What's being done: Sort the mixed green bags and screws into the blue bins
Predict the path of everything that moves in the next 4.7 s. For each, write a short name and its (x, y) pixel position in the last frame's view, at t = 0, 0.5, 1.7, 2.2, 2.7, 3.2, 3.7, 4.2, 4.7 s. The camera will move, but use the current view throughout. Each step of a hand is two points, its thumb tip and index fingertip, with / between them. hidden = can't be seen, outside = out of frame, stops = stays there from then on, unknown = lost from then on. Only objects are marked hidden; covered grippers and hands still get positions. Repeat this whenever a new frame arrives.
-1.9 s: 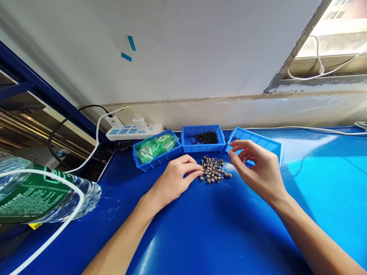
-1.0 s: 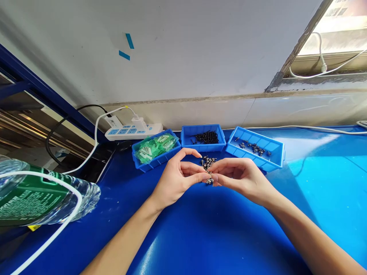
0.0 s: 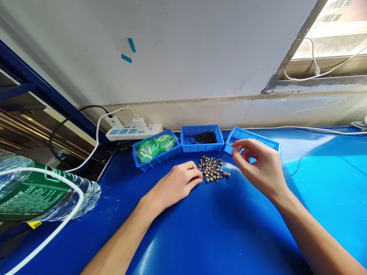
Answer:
small metal screw: (202, 176) (205, 169) hidden hidden hidden hidden hidden hidden hidden
small metal screw: hidden hidden (207, 177) (205, 167) (209, 171) (250, 143) hidden hidden hidden
small metal screw: hidden hidden hidden hidden hidden hidden (204, 167) (210, 171) (236, 150)
left hand: (199, 179)/(202, 183) (207, 172)/(201, 161) (205, 178)/(209, 179) (203, 168)/(205, 168) (210, 170)/(206, 172) (204, 179)/(207, 180) (202, 168)/(204, 167) (211, 174)/(204, 160) (211, 195)/(208, 184)
right hand: (234, 151)/(230, 151) (211, 168)/(210, 167) (238, 146)/(237, 144) (213, 168)/(211, 165) (208, 173)/(208, 172) (249, 146)/(250, 144) (223, 154)/(222, 155) (207, 175)/(207, 173) (236, 151)/(238, 153)

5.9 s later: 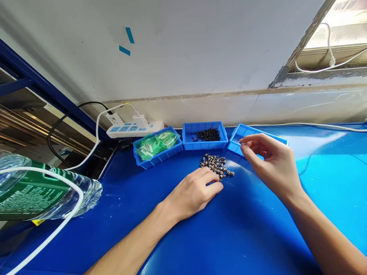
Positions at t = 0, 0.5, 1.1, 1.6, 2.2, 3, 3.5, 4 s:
small metal screw: hidden hidden hidden hidden (204, 171) (212, 169) (230, 156) hidden
left hand: (219, 187)/(220, 190) (217, 182)/(224, 185) (216, 172)/(215, 168) (222, 173)/(212, 168) (200, 170)/(205, 173) (213, 171)/(207, 164) (208, 174)/(213, 168) (203, 172)/(206, 174)
right hand: (241, 146)/(239, 146) (239, 146)/(237, 147) (223, 161)/(224, 161) (214, 175)/(214, 174) (261, 141)/(257, 142) (214, 174)/(211, 171) (230, 160)/(232, 161) (249, 143)/(247, 144)

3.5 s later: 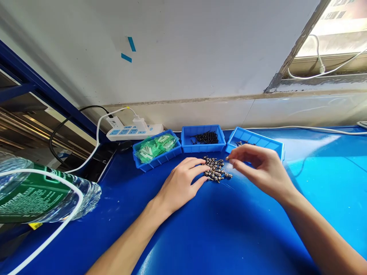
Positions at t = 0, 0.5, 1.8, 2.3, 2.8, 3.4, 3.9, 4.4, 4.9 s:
small metal screw: hidden (204, 174) (212, 176) (220, 165) (249, 144) hidden hidden hidden hidden
small metal screw: hidden hidden hidden hidden hidden (204, 173) (211, 174) (225, 160) hidden
left hand: (206, 176)/(211, 171) (201, 174)/(205, 176) (213, 176)/(202, 169) (204, 170)/(206, 170) (206, 176)/(211, 172) (201, 174)/(207, 178) (210, 175)/(206, 166) (210, 176)/(213, 172) (214, 188)/(219, 190)
right hand: (227, 162)/(229, 163) (245, 146)/(243, 147) (212, 179)/(209, 179) (219, 169)/(221, 168) (248, 144)/(249, 145) (234, 150)/(235, 153) (218, 171)/(213, 167) (223, 163)/(227, 162) (241, 146)/(240, 145)

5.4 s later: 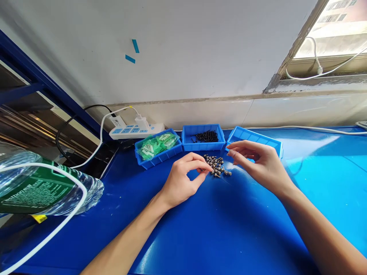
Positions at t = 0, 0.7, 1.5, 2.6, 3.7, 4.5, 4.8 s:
small metal screw: hidden hidden (211, 171) (204, 163) (236, 149) hidden hidden
left hand: (207, 170)/(213, 172) (215, 171)/(204, 165) (203, 174)/(211, 177) (207, 167)/(199, 161) (200, 169)/(206, 165) (208, 153)/(211, 153) (209, 159)/(206, 159)
right hand: (227, 151)/(225, 151) (213, 176)/(211, 174) (246, 140)/(245, 147) (211, 167)/(209, 164) (236, 150)/(237, 150) (235, 151)/(229, 148) (218, 163)/(214, 157)

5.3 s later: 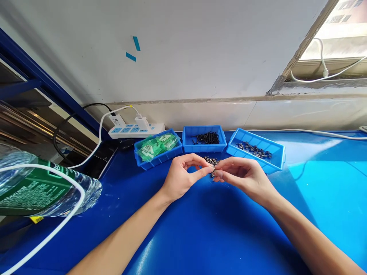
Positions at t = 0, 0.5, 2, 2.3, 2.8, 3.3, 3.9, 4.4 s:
small metal screw: (214, 170) (255, 145) hidden hidden hidden hidden hidden hidden
small metal screw: hidden hidden (207, 160) (212, 169) (229, 157) hidden hidden hidden
small metal screw: hidden hidden hidden hidden hidden (207, 167) (213, 169) (235, 156)
left hand: (215, 169)/(209, 168) (203, 168)/(212, 162) (209, 164)/(209, 158) (210, 167)/(207, 161) (204, 166)/(208, 165) (204, 167)/(208, 169) (220, 171)/(205, 160) (209, 168)/(214, 167)
right hand: (213, 175)/(214, 173) (253, 147)/(254, 145) (219, 169)/(216, 167) (214, 177)/(210, 172) (234, 161)/(230, 163) (233, 160)/(226, 160) (212, 176)/(212, 172) (234, 156)/(236, 158)

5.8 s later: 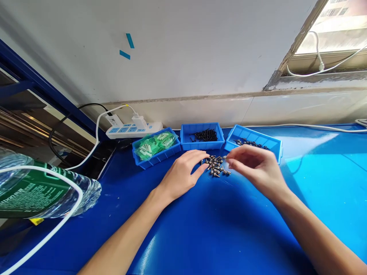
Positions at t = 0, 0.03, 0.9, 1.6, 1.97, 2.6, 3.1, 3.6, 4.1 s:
small metal screw: hidden hidden (199, 165) (214, 168) hidden hidden hidden hidden hidden
small metal screw: hidden hidden hidden hidden hidden hidden (199, 162) (205, 160) (213, 167)
left hand: (207, 164)/(211, 158) (206, 165)/(211, 159) (196, 167)/(202, 164) (216, 167)/(207, 153) (200, 165)/(209, 160) (198, 164)/(208, 158) (196, 163)/(200, 166) (206, 162)/(207, 159) (214, 169)/(208, 157)
right hand: (225, 161)/(228, 161) (231, 157)/(234, 158) (233, 153)/(228, 152) (211, 172)/(211, 170) (244, 150)/(242, 149) (240, 150)/(235, 150) (234, 152)/(229, 154) (219, 161)/(217, 158) (212, 173)/(213, 170)

